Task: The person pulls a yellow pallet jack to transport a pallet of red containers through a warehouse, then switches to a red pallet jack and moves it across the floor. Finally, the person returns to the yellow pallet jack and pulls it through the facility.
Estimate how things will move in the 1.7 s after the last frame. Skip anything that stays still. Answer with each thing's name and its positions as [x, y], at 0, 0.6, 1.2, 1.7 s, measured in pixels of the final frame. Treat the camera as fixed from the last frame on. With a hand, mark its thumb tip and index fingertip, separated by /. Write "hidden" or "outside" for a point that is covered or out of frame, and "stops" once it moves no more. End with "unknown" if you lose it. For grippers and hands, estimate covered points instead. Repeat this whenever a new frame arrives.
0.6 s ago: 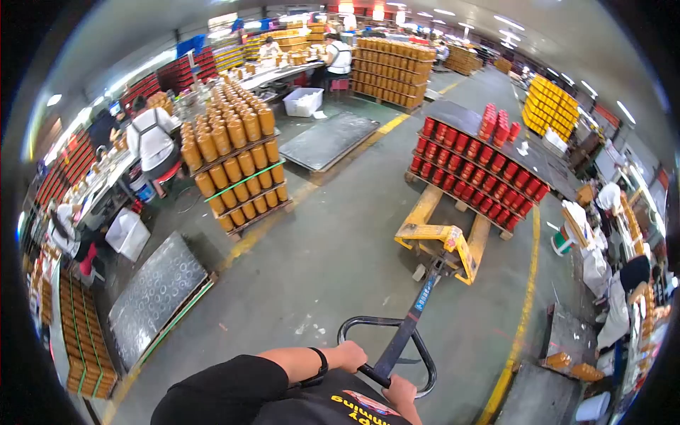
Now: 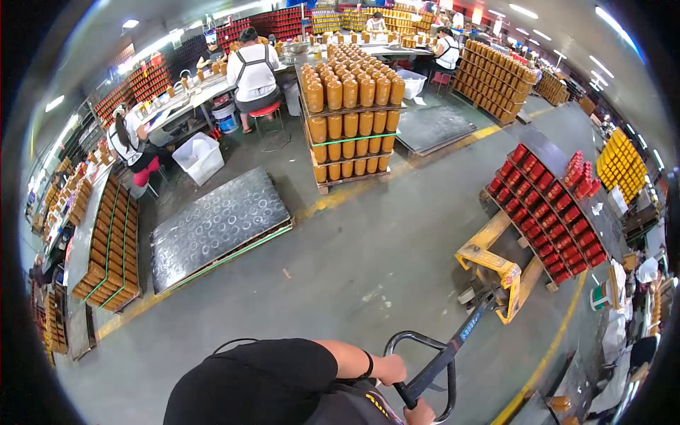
yellow pallet jack: [497, 278] [450, 342] [375, 413] outside
pallet of red containers: [552, 209] [537, 273] [478, 378] outside
left hand: [386, 377]/[388, 376] [311, 415]/[314, 413] outside outside
right hand: [404, 407]/[413, 404] outside outside outside

